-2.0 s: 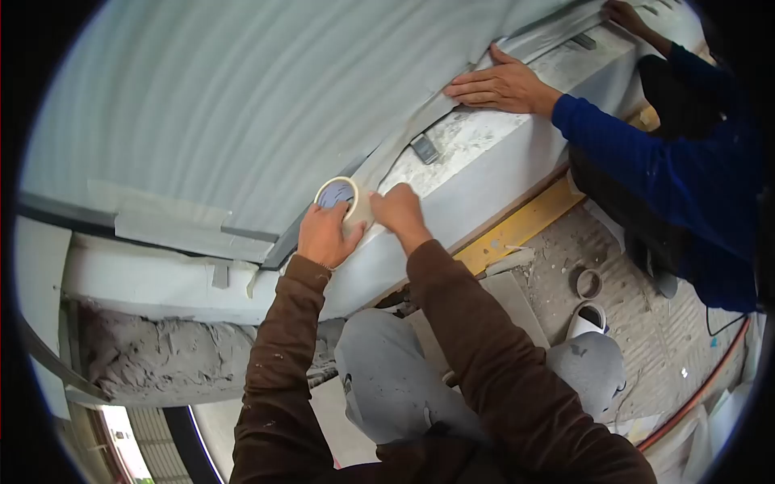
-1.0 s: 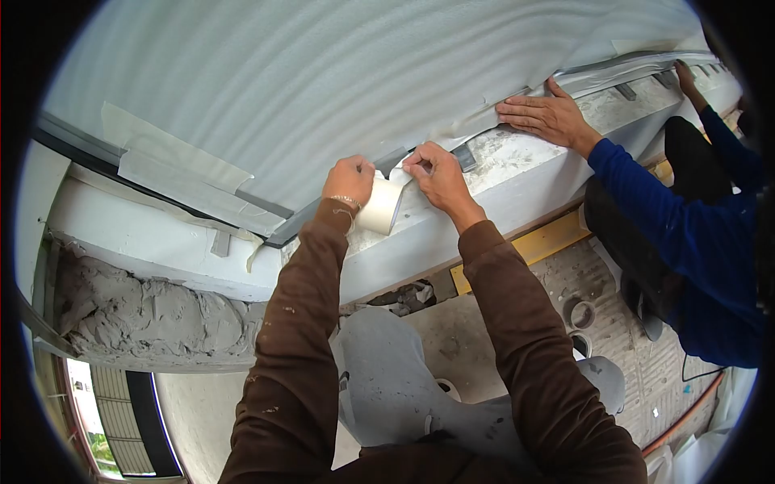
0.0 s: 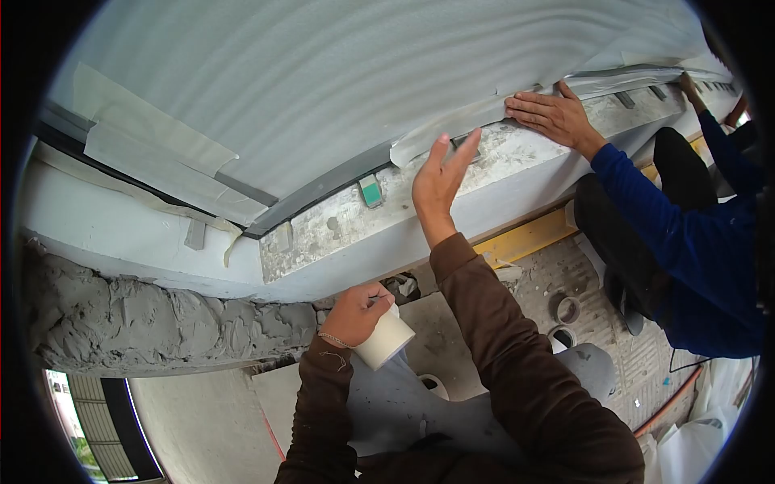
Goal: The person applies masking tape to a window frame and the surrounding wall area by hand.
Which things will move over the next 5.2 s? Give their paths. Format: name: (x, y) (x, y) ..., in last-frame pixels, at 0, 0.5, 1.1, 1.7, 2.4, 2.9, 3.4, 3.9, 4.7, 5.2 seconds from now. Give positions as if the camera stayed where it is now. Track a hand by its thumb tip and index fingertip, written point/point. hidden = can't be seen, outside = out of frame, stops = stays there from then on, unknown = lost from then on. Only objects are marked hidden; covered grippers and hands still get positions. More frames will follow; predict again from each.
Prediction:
roll of cream masking tape: (383, 340) (397, 335) (402, 334) (407, 326) (480, 219) (520, 193) (496, 167) (501, 194) (433, 264) (414, 244)
short strip of masking tape: hidden hidden hidden hidden hidden hidden hidden (544, 152) (504, 236) (476, 228)
left hand: (390, 298)/(388, 305) (405, 299)/(407, 301) (412, 296)/(412, 295) (420, 292)/(417, 298) (486, 219)/(436, 104) (520, 231)/(493, 123) (501, 184)/(462, 109) (513, 197)/(492, 124) (467, 210)/(460, 206) (454, 194)/(439, 197)
right hand: (430, 136)/(457, 124) (410, 142)/(434, 140) (416, 125)/(419, 145) (463, 84)/(477, 92) (473, 212)/(463, 176) (527, 151)/(528, 151) (543, 138)/(545, 142) (575, 129)/(578, 135) (536, 167)/(557, 128) (470, 204)/(463, 203)

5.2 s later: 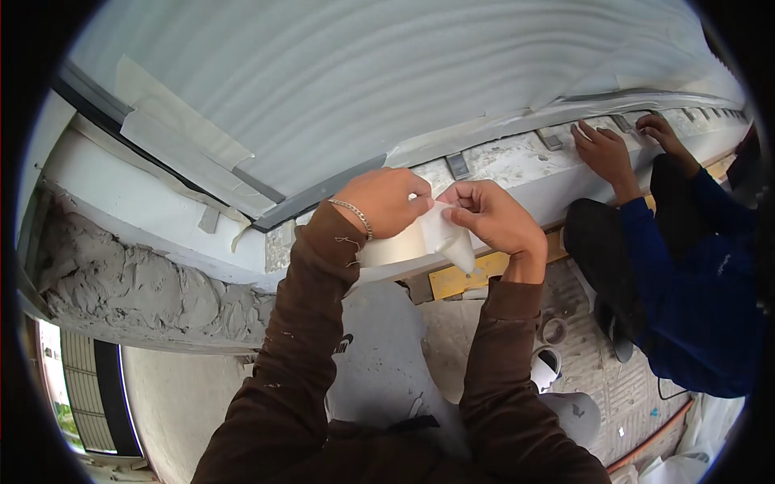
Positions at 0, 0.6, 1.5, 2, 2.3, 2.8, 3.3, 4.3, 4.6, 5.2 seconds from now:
roll of cream masking tape: (390, 244) (355, 232) (369, 351) (358, 354) stops
short strip of masking tape: (449, 236) (499, 210) (469, 166) (452, 171) (443, 153) (433, 141) (435, 123) (544, 101) (552, 86) (562, 73)
left hand: (429, 203)/(418, 206) (368, 197)/(369, 195) (402, 377)/(401, 328) (452, 156)/(443, 135) (426, 130)/(425, 122) (420, 116)/(416, 111) (409, 83)/(401, 80) (537, 67)/(530, 60) (558, 48)/(556, 46) (583, 38)/(582, 37)
right hand: (444, 214)/(440, 213) (493, 177)/(506, 169) (465, 183)/(473, 133) (452, 194)/(453, 140) (440, 166)/(466, 129) (429, 169)/(433, 158) (448, 179)/(452, 182) (557, 117)/(550, 114) (547, 106)/(540, 108) (547, 91)/(537, 95)

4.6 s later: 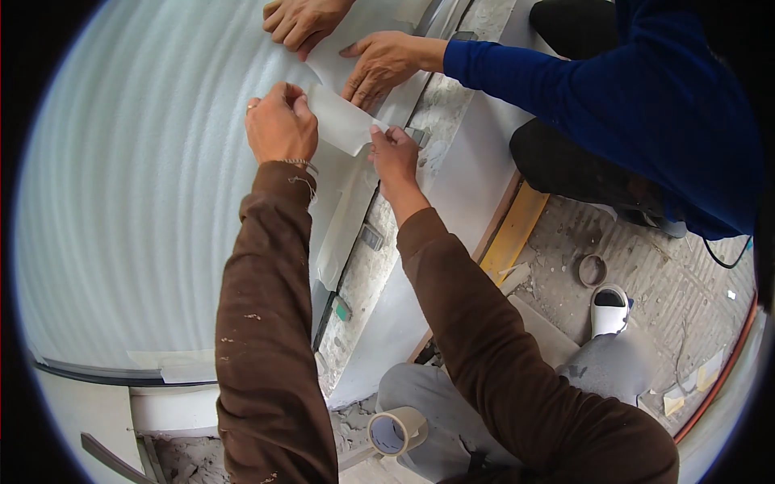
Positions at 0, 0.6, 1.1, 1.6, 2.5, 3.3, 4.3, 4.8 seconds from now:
short strip of masking tape: (341, 120) (334, 100) (335, 103) (330, 108) (330, 104) (325, 88) stops
left hand: (298, 100)/(298, 97) (308, 56)/(310, 53) (317, 59)/(310, 56) (322, 61)/(311, 49) (335, 107)/(318, 60) (314, 115)/(298, 63) (317, 119)/(334, 30) (329, 108)/(318, 46)
right hand: (370, 127)/(370, 133) (353, 119)/(352, 132) (347, 120)/(347, 130) (346, 122)/(351, 136) (345, 126)/(352, 153) (302, 119)/(349, 101) (296, 150)/(336, 107) (289, 164)/(346, 130)

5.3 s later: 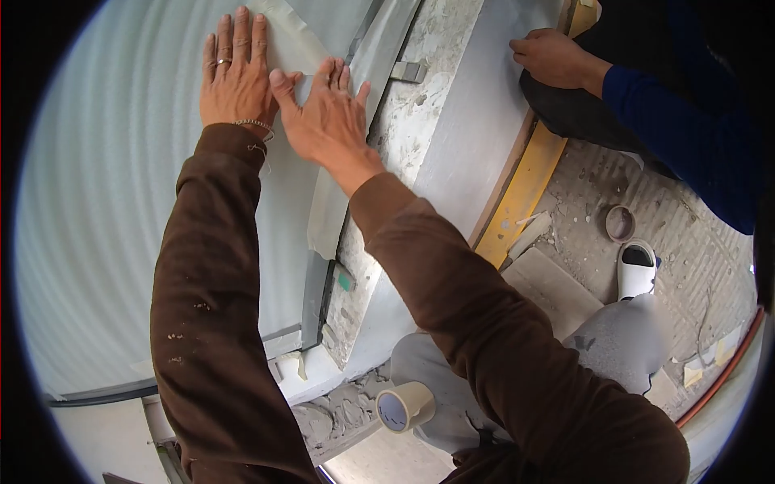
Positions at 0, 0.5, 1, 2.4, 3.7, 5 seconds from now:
roll of cream masking tape: (404, 407) (404, 407) (399, 416) (266, 378) (342, 371) (308, 401)
short strip of masking tape: hidden hidden hidden hidden (318, 338) (344, 353)
left hand: (297, 64)/(262, 12) (359, 327)/(324, 286) (416, 426)/(371, 417) (306, 370)/(280, 357) (363, 370)/(346, 359) (312, 350)/(314, 352)
right hand: (276, 76)/(338, 56) (262, 201)/(266, 191) (304, 96)/(353, 73) (293, 368)/(269, 327) (303, 341)/(303, 329) (314, 341)/(287, 293)

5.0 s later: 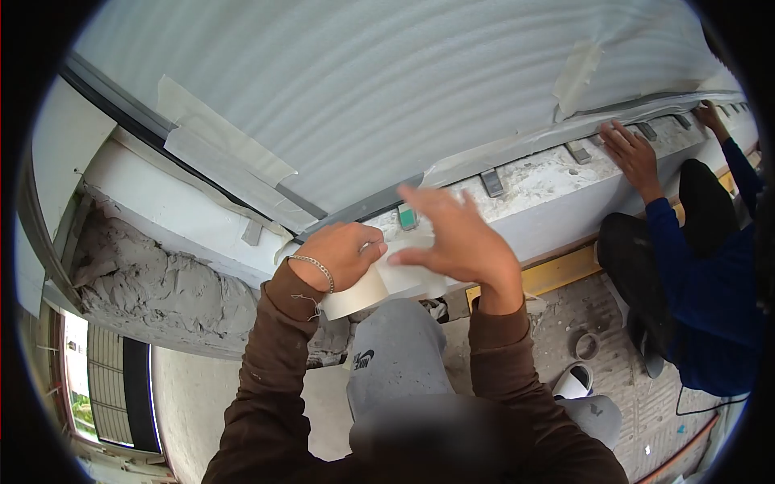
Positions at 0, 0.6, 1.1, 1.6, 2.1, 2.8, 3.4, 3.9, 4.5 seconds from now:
roll of cream masking tape: (354, 292) (338, 279) (336, 273) (350, 269) (349, 256) (386, 339) (389, 351) stops
short strip of masking tape: (409, 273) (396, 248) (397, 245) (398, 250) (401, 253) (429, 177) (427, 173) (411, 138) (430, 137)
left hand: (383, 247)/(370, 250) (362, 233)/(353, 240) (365, 229)/(357, 238) (387, 227)/(376, 228) (388, 212)/(381, 230) (413, 366)/(413, 318) (428, 199)/(402, 168) (407, 172)/(406, 157) (399, 155)/(390, 148)
right hand: (404, 241)/(420, 184) (422, 237)/(396, 225) (398, 228)/(417, 237) (392, 232)/(391, 224) (396, 226)/(402, 227) (450, 166)/(441, 156) (441, 183)/(439, 159) (424, 171)/(429, 147) (430, 162)/(461, 151)

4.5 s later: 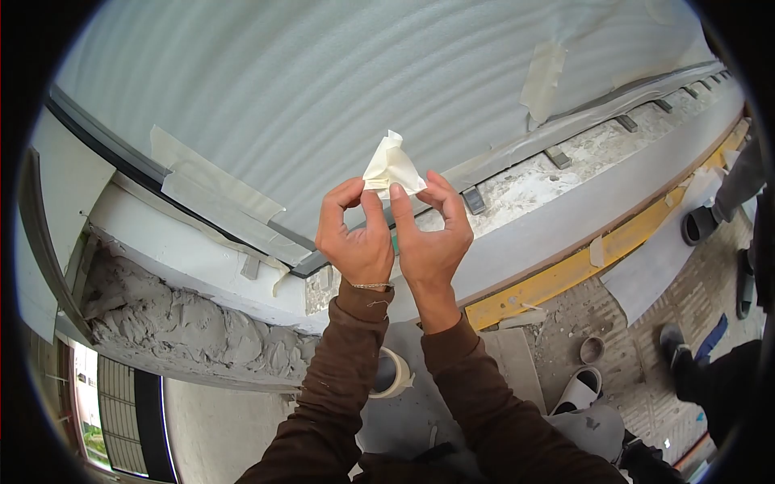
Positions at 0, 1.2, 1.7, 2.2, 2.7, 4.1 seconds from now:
short strip of masking tape: (392, 168) (388, 183) (421, 191) (521, 170) (540, 121) (535, 122)
left hand: (365, 188)/(355, 183) (356, 189)/(351, 194) (392, 169)/(384, 172) (489, 153)/(485, 152) (521, 104)/(518, 102) (522, 101)/(521, 99)
right hand: (395, 192)/(425, 177) (421, 191)/(435, 208) (439, 202)/(457, 204) (550, 174)/(550, 184) (556, 136)/(557, 141) (552, 139)/(555, 144)

